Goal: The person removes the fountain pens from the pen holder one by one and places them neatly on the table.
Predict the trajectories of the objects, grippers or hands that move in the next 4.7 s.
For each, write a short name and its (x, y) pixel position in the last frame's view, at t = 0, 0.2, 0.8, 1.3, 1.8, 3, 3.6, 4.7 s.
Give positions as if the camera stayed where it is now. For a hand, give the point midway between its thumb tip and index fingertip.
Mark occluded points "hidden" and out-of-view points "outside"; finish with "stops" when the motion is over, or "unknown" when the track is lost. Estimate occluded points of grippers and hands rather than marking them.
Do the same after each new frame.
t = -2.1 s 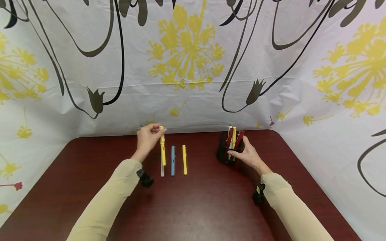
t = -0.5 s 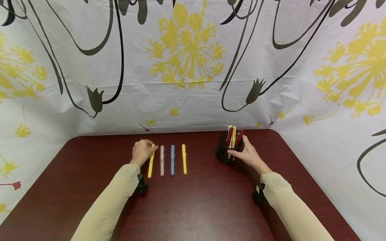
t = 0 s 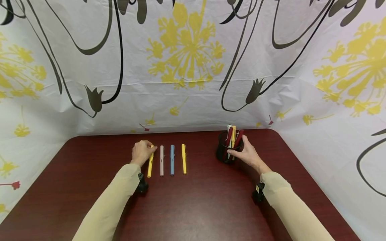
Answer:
left hand: (158, 147) (158, 147) (158, 147) (157, 147) (158, 147) (179, 135) (223, 133) (246, 132)

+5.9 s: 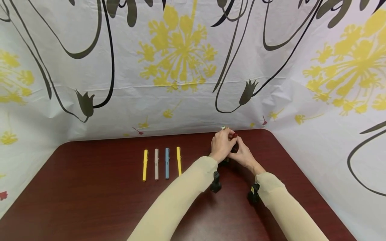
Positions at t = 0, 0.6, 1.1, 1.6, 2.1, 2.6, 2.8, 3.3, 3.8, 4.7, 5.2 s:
red fountain pen: (234, 135) (231, 133) (225, 124) (213, 128) (189, 134) (172, 142) (168, 144) (152, 153) (136, 161) (132, 167) (132, 168)
left hand: (240, 135) (237, 130) (232, 119) (212, 111) (189, 116) (174, 124) (170, 126) (155, 134) (142, 142) (140, 151) (140, 151)

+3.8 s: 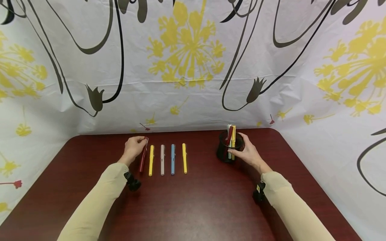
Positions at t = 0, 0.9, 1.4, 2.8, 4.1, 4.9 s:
red fountain pen: (144, 155) (139, 162) (140, 162) (142, 159) stops
left hand: (149, 138) (147, 146) (146, 147) (173, 135) (232, 128) (235, 128)

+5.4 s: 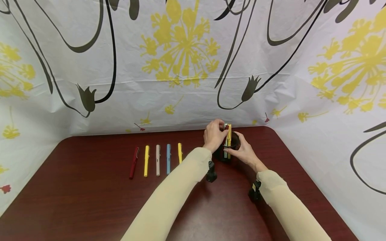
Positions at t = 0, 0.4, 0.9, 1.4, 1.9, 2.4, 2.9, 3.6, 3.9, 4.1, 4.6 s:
red fountain pen: (225, 136) (225, 135) (225, 135) (224, 134) (220, 131) (201, 118) (173, 121) (143, 133) (129, 140) (123, 146) (120, 158)
left hand: (230, 127) (231, 127) (231, 128) (232, 129) (226, 118) (202, 104) (174, 108) (145, 118) (133, 125) (128, 129) (127, 139)

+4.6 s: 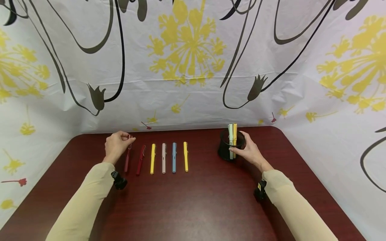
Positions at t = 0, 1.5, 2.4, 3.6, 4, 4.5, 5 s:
left hand: (134, 138) (138, 146) (138, 142) (222, 125) (231, 125) (233, 125) (234, 125)

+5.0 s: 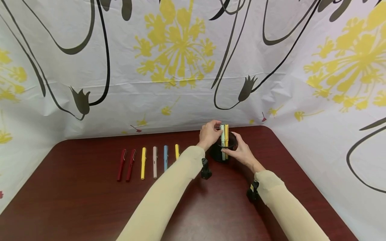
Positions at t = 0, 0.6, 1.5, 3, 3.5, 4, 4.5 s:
pale mint-green fountain pen: (223, 141) (223, 141) (222, 143) (197, 125) (189, 129) (169, 133) (153, 140)
left hand: (226, 126) (227, 127) (228, 131) (195, 110) (187, 112) (167, 117) (151, 123)

